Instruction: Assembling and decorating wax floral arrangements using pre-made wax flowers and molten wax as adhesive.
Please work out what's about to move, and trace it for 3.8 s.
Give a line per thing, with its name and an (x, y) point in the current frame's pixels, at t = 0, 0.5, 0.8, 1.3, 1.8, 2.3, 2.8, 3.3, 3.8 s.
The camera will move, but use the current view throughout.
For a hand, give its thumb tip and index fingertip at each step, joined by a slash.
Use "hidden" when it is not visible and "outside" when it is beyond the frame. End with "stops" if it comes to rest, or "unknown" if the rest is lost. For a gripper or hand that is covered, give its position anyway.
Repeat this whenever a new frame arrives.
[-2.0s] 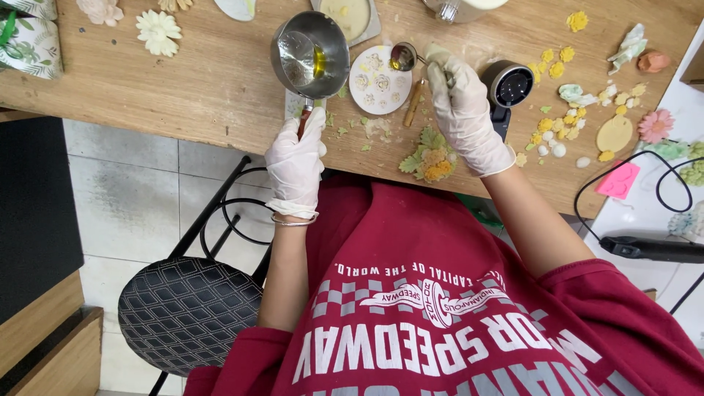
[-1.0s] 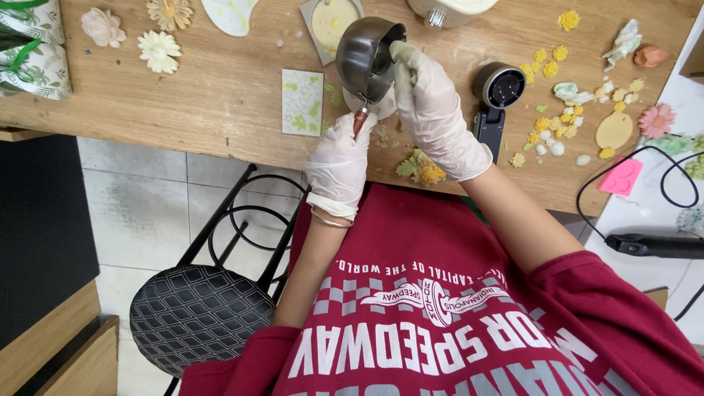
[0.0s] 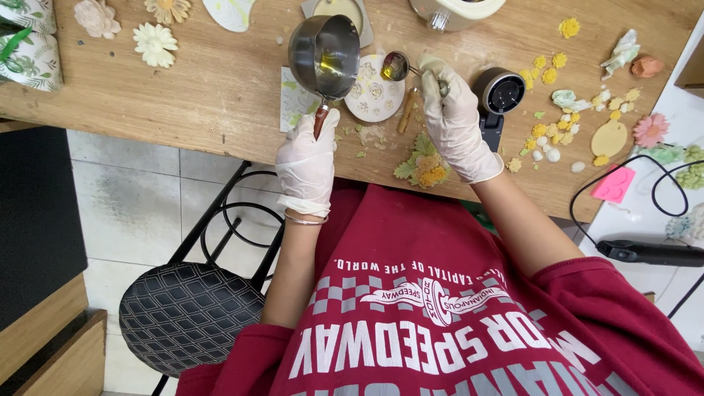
small steel saucepan with wooden handle: (323, 56) (326, 56) (345, 56) (373, 62) (362, 61) (323, 61) (317, 66) (338, 66) (356, 63)
metal measuring spoon: (403, 67) (396, 69) (407, 56) (396, 59) (394, 69) (418, 84) (410, 85) stops
left hand: (336, 119)/(327, 122) (337, 118)/(326, 123) (352, 120)/(343, 123) (374, 125)/(360, 123) (365, 121)/(350, 120) (334, 121)/(323, 127) (329, 125)/(321, 133) (343, 129)/(333, 129) (359, 125)/(346, 118)
right hand: (427, 78)/(423, 70) (415, 97)/(406, 73) (453, 66)/(443, 53) (407, 78)/(404, 61) (446, 64)/(430, 60) (461, 83)/(448, 79) (436, 98)/(430, 89) (421, 121)/(418, 107) (429, 113)/(423, 102)

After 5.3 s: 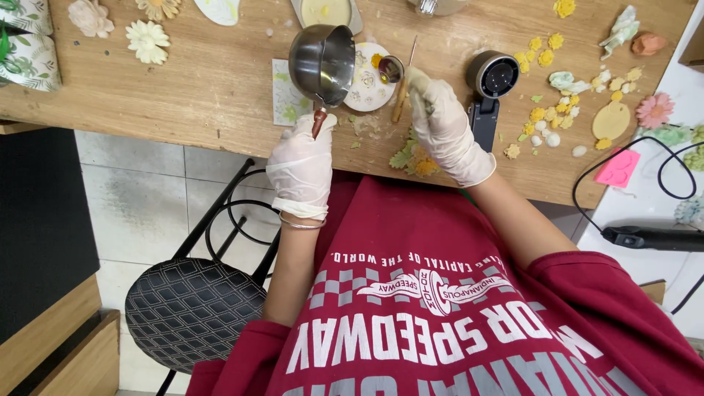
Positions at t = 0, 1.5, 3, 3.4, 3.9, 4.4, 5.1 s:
small steel saucepan with wooden handle: (321, 65) (357, 76) (321, 83) (339, 74) (358, 79) (345, 97) (307, 98)
metal measuring spoon: (394, 70) (372, 78) (387, 75) (391, 64) (371, 78) (364, 106) (386, 80)
left hand: (329, 122)/(319, 122) (356, 126)/(344, 131) (328, 131)/(316, 142) (339, 129)/(329, 130) (356, 125)/(342, 127) (345, 138)/(331, 142) (308, 143)/(305, 149)
right hand: (415, 93)/(411, 75) (394, 98)/(387, 81) (409, 108)/(399, 85) (421, 105)/(417, 89) (394, 101)/(390, 86) (408, 98)/(391, 97) (407, 115)/(398, 91)

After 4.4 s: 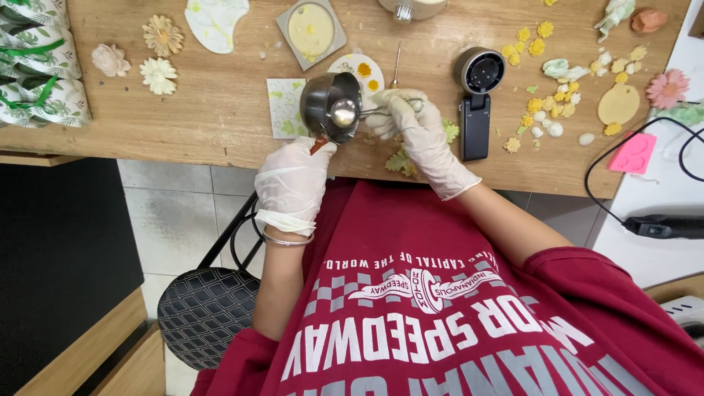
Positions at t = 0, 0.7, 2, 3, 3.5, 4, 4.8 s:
small steel saucepan with wooden handle: (330, 107) (293, 111) (319, 107) (290, 125) (294, 113) (279, 128) (219, 95)
metal measuring spoon: (354, 112) (373, 85) (359, 110) (383, 98) outside outside outside
crumpled green-stained tissue: hidden hidden hidden outside outside outside (182, 76)
left hand: (333, 145)/(322, 149) (297, 153)/(297, 158) (324, 145)/(310, 153) (291, 163)/(282, 164) (300, 160)/(292, 182) (296, 176)/(298, 189) (234, 158)/(225, 158)
right hand: (395, 101)/(380, 101) (396, 117)/(380, 96) (401, 97)/(386, 94) (405, 137)/(386, 112) (547, 5)/outside outside (212, 90)/(198, 84)

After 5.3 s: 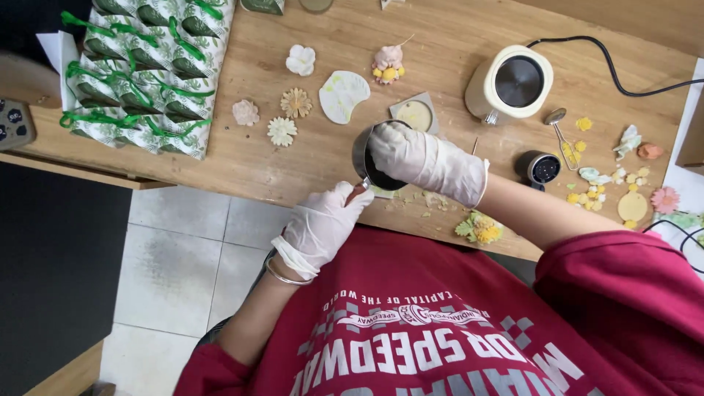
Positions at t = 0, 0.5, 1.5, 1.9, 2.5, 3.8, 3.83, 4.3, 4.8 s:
small steel saucepan with wooden handle: (380, 156) (387, 173) (414, 167) (442, 153) (486, 184) (539, 99) stops
crumpled green-stained tissue: (383, 150) (395, 166) (409, 186) (526, 162) hidden (564, 174) (564, 174) (564, 174) hidden
gray square silicone mold: (415, 116) (415, 116) (415, 116) (415, 116) (415, 116) (384, 120) (386, 120) (517, 106) (603, 99)
pale yellow wax disc: (414, 116) (414, 116) (414, 116) (414, 116) (414, 116) (384, 120) (386, 120) (517, 106) hidden
left hand: (368, 197)/(351, 201) (374, 201)/(358, 204) (395, 206)/(386, 193) (431, 197)/(424, 184) (506, 225)/(494, 209) (375, 117)/(342, 111) (377, 117)/(347, 111) (497, 96)/(488, 96) (600, 107)/(592, 103)
right hand: (385, 168)/(382, 158) (399, 174)/(398, 163) (403, 175)/(401, 169) (528, 162)/(530, 148) (497, 191)/(495, 184) (556, 210)/(562, 202) (553, 210)/(559, 201) (562, 150)/(604, 113) (576, 127)/(605, 81)

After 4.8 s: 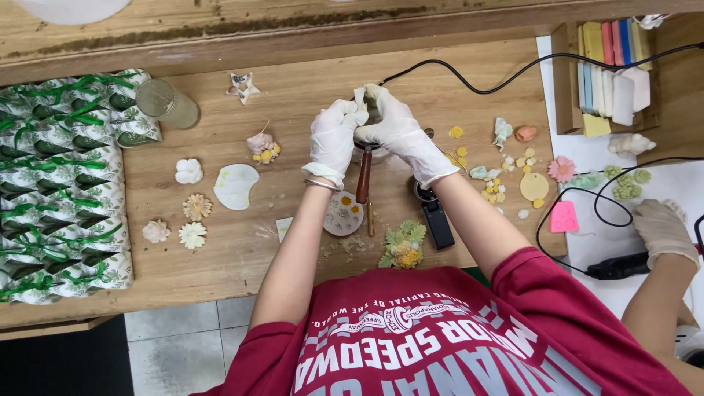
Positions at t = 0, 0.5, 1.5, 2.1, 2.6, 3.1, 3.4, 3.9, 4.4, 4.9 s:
gray square silicone mold: (360, 107) (361, 107) (350, 110) (346, 104) (332, 99) (349, 123) (346, 120) (296, 130) (290, 184) (290, 184)
pale yellow wax disc: hidden hidden (360, 108) (365, 103) (371, 122) (371, 122) (371, 122) (371, 122) (371, 122) (364, 116)
left hand: (362, 112)/(358, 112) (362, 114)/(357, 112) (357, 114)/(347, 114) (340, 111)/(330, 103) (326, 103)/(321, 107) (347, 121)/(351, 114) (344, 105)/(346, 115) (296, 132)/(293, 123) (291, 187)/(252, 166) (228, 267)/(224, 257)
right hand: (355, 134)/(364, 93) (359, 133)/(349, 117) (359, 107)/(360, 110) (378, 101)/(374, 93) (379, 111)/(378, 93) (364, 110)/(363, 93) (370, 100)/(372, 91) (412, 88)/(412, 75) (362, 161)/(376, 159) (369, 149)/(372, 166)

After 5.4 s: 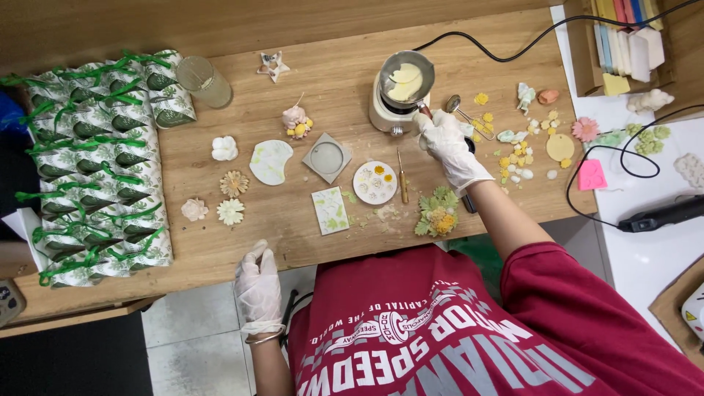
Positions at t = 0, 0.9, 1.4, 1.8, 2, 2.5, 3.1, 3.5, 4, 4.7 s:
pale yellow wax disc: (405, 81) (399, 95) stops
left hand: (268, 255)/(264, 247) (302, 240)/(277, 218) (355, 237)/(323, 209) (407, 232)/(387, 223) (430, 225)/(406, 212) (406, 207)/(410, 220) (407, 201)/(410, 215) (408, 208)/(406, 218) (408, 212)/(406, 220) (408, 205)/(410, 217)
right hand: (416, 116)/(419, 133) (499, 223)/(501, 226) (512, 224)/(518, 223) (478, 181)/(489, 170) (462, 172)/(476, 156) (541, 152)/(545, 148) (524, 106)/(529, 104) (487, 137)/(501, 122) (485, 132)/(499, 123) (491, 113)/(503, 113)

